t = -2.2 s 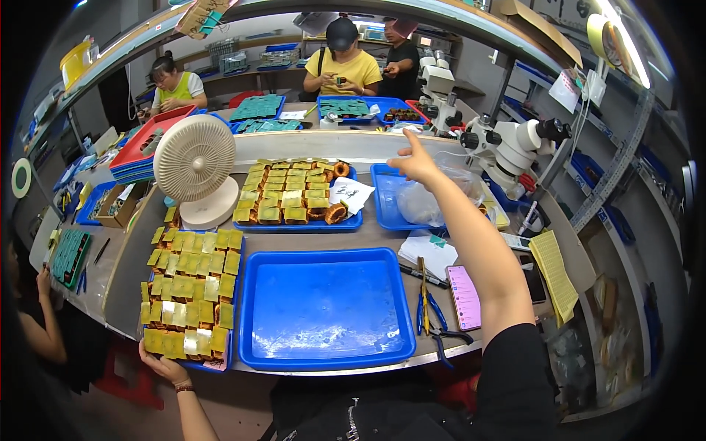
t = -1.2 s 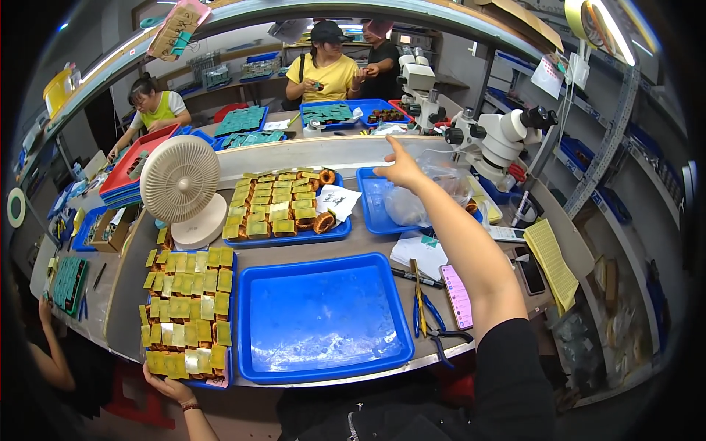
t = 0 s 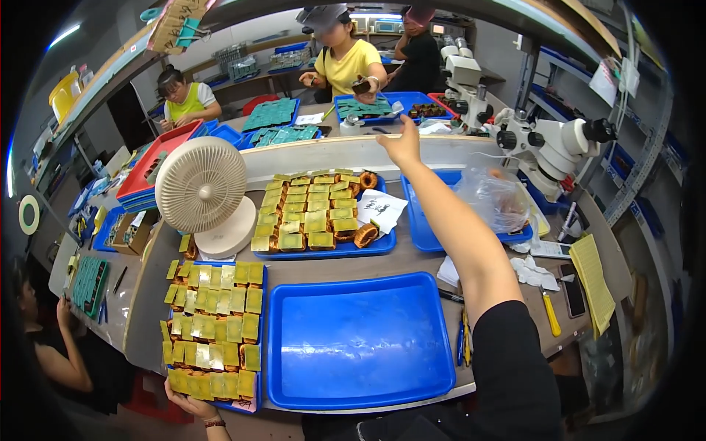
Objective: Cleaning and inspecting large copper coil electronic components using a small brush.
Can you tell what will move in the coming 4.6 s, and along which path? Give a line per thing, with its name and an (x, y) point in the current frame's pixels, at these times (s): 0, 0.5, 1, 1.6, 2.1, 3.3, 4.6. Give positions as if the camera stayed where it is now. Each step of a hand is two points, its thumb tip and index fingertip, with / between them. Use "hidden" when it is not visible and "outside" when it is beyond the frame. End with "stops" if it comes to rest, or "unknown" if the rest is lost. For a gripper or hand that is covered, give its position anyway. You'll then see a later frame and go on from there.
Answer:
copper coil with green core on small circuit board: (362, 86) (367, 111) (319, 145) (361, 290) (386, 324) (395, 343) (420, 325)
right hand: (377, 139)/(399, 118) (369, 116)/(397, 102) (368, 137)/(383, 118) (368, 303)/(352, 263) (392, 332)/(381, 299) (395, 368)/(385, 329) (397, 356)/(422, 292)

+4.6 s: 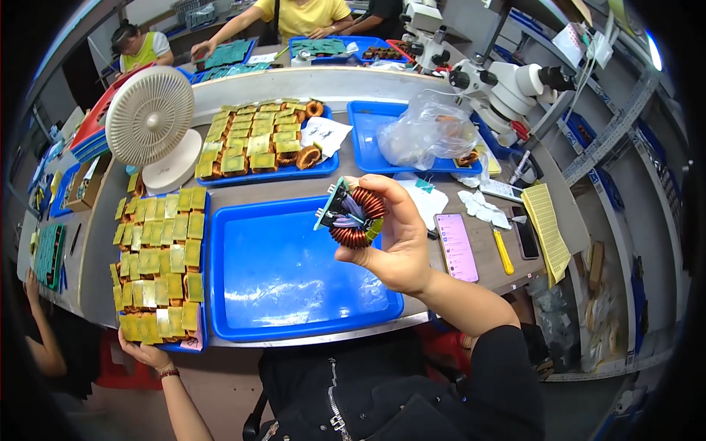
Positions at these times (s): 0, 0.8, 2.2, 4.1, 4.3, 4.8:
copper coil with green core on small circuit board: (352, 215) (377, 97) (361, 71) (352, 60) stops
right hand: (333, 262)/(355, 184) (373, 100)/(373, 90) (349, 68)/(360, 64) (336, 62)/(347, 60) (336, 66)/(348, 63) (336, 71)/(356, 63)

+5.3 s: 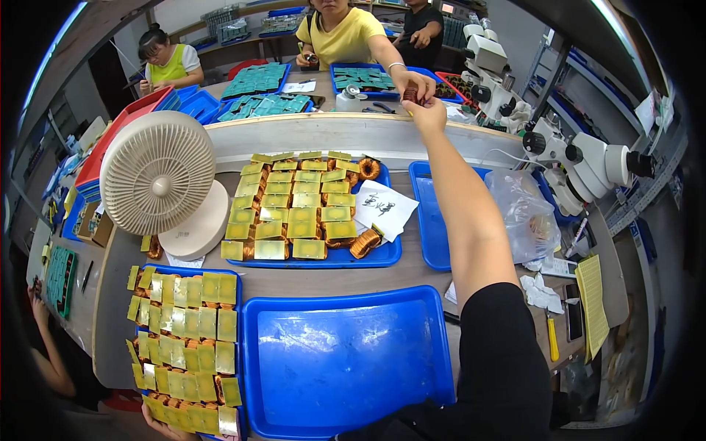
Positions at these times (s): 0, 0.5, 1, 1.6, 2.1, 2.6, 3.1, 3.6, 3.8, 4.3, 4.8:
left hand: (169, 411)/(145, 402) (173, 405)/(151, 403) (152, 403)/(133, 398) (190, 353)/(177, 328) (140, 397)/(119, 395) (140, 410)/(120, 412) (152, 408)/(132, 412) outside outside (220, 425)/(211, 411) (232, 419)/(225, 411)
right hand: (403, 102)/(422, 100) (417, 77)/(433, 70) (489, 294)/(507, 219) (589, 407)/(594, 405) (570, 391)/(565, 389) (619, 378)/(619, 366) unknown

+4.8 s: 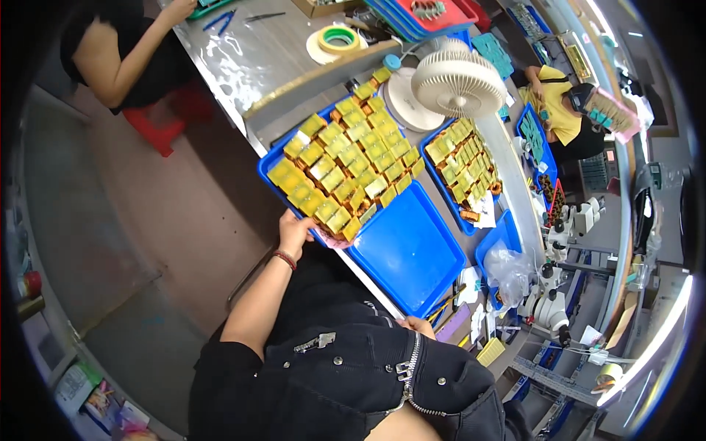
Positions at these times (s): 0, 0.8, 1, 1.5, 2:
blue tray of yellow-topped copper coils with pink label: (344, 163) (331, 173) (333, 178) (318, 179) (311, 191)
left hand: (312, 222)/(309, 212) (263, 189)/(282, 189) (261, 187)/(287, 184) (250, 179)/(272, 185) (239, 196)/(256, 202)
right hand: (397, 320)/(402, 332) (400, 232)/(403, 238) (405, 201)/(408, 200) (394, 157)/(396, 168) (371, 163)/(372, 181)

